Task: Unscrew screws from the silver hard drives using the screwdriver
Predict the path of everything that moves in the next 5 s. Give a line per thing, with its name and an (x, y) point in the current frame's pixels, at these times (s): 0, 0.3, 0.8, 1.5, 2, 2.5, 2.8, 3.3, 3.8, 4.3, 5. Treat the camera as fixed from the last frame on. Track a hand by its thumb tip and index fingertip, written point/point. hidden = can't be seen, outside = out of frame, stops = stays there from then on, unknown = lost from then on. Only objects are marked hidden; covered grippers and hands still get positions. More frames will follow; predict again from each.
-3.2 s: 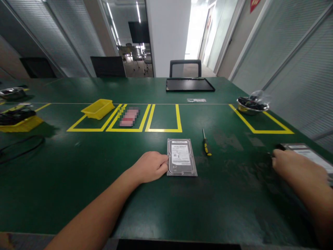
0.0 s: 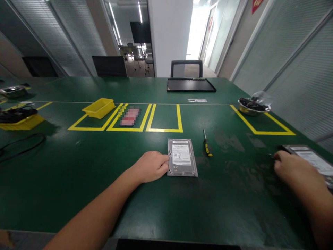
left hand: (168, 163)/(163, 168) (168, 163)/(163, 168) (168, 163)/(163, 168) (167, 164)/(162, 168) (170, 162)/(166, 166) (179, 170)/(179, 167) (178, 169)/(179, 169) (178, 167)/(182, 165) (176, 163)/(178, 162) (174, 160)/(176, 160) (173, 163)/(177, 161)
right hand: (278, 159)/(275, 160) (281, 158)/(276, 159) (282, 157)/(278, 156) (238, 153)/(235, 151) (190, 164)/(184, 165) (182, 163)/(182, 164) (181, 164)/(180, 165) (182, 164)/(183, 165) (184, 165)/(184, 163) (183, 167)/(184, 166) (194, 180)/(189, 151)

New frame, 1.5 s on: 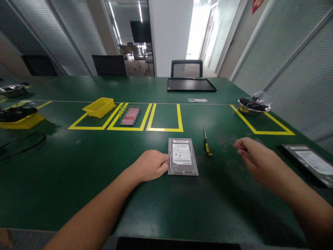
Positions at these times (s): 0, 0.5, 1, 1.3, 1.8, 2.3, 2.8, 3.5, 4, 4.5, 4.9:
left hand: (168, 163)/(163, 167) (171, 160)/(167, 164) (181, 169)/(181, 166) (180, 168)/(180, 167) (179, 166)/(183, 164) (177, 162)/(179, 160) (176, 159)/(177, 159) (174, 161)/(179, 160) (178, 163)/(180, 161) stops
right hand: (240, 151)/(236, 149) (191, 163)/(185, 163) (184, 161)/(183, 162) (182, 162)/(182, 164) (183, 163)/(184, 163) (186, 163)/(185, 161) (184, 165)/(185, 165) (195, 179)/(190, 150) (194, 177)/(187, 153) (193, 176)/(187, 153) (191, 176)/(186, 153)

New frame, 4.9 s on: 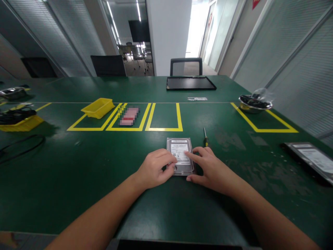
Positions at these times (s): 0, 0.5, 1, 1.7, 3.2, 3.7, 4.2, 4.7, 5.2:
left hand: (173, 164)/(177, 165) (175, 164)/(177, 165) (175, 166)/(178, 166) (179, 167)/(181, 167) (196, 170)/(197, 173) (193, 168)/(194, 171) (193, 171)/(194, 173) (196, 173)/(196, 175) (197, 174)/(197, 174)
right hand: (190, 177)/(185, 154) (188, 177)/(184, 154) (187, 177)/(183, 154) (186, 178)/(182, 155) (195, 181)/(191, 168) (194, 180)/(189, 165) (194, 180)/(189, 163) (200, 177)/(192, 149) (201, 180)/(192, 157)

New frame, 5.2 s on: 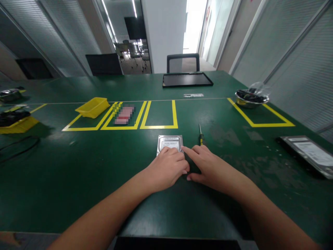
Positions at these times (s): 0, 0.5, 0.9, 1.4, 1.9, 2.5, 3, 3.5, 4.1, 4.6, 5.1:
left hand: (186, 170)/(186, 171) (186, 170)/(186, 172) (187, 172)/(186, 173) (187, 172)/(186, 173) (185, 172)/(184, 172) (185, 172)/(184, 172) (185, 172)/(185, 172) (184, 173)/(183, 171) (184, 172)/(181, 171) (183, 178)/(178, 177) (182, 176)/(179, 174)
right hand: (191, 176)/(182, 153) (191, 175)/(182, 155) (191, 174)/(184, 157) (192, 174)/(183, 157) (192, 174)/(184, 158) (192, 173)/(183, 156) (193, 173)/(184, 156) (202, 160)/(194, 150) (202, 146)/(204, 143) (196, 147)/(199, 142) (205, 140)/(205, 138)

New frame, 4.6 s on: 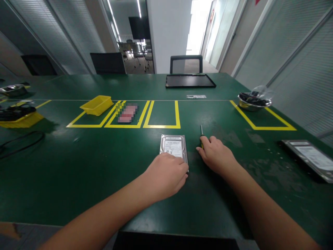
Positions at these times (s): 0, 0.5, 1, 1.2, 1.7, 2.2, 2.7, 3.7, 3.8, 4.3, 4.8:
black and yellow screwdriver: (202, 141) (206, 135) (216, 132) (221, 133) (212, 143) (205, 147) (203, 147) (201, 150) (201, 150) (197, 155) (198, 157)
left hand: (187, 175)/(182, 175) (186, 173)/(183, 172) (186, 175)/(182, 173) (184, 174)/(184, 171) (184, 172)/(186, 171) (184, 172)/(184, 171) (185, 171)/(183, 171) (183, 171)/(183, 171) (183, 171)/(183, 171) (183, 172)/(184, 171) (182, 171)/(182, 167)
right hand: (199, 147)/(202, 142) (208, 140)/(209, 138) (226, 127)/(227, 124) (238, 126)/(232, 124) (230, 128)/(219, 125) (217, 134)/(209, 131) (213, 136)/(206, 132) (209, 142)/(207, 136) (207, 143)/(207, 137) (205, 154)/(205, 142) (209, 158)/(204, 142)

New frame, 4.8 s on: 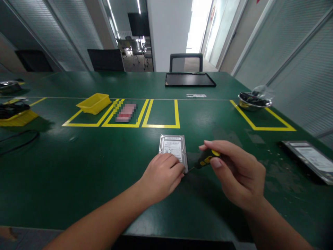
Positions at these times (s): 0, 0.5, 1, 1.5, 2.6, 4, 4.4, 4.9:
black and yellow screwdriver: (201, 162) (200, 166) (195, 165) (193, 164) (193, 163) stops
right hand: (212, 163)/(207, 145) (206, 169)/(197, 155) (209, 167)/(192, 162) (200, 157)/(200, 169) (209, 158)/(199, 168) (209, 156)/(200, 168) (210, 154)/(198, 163) (216, 151)/(194, 164)

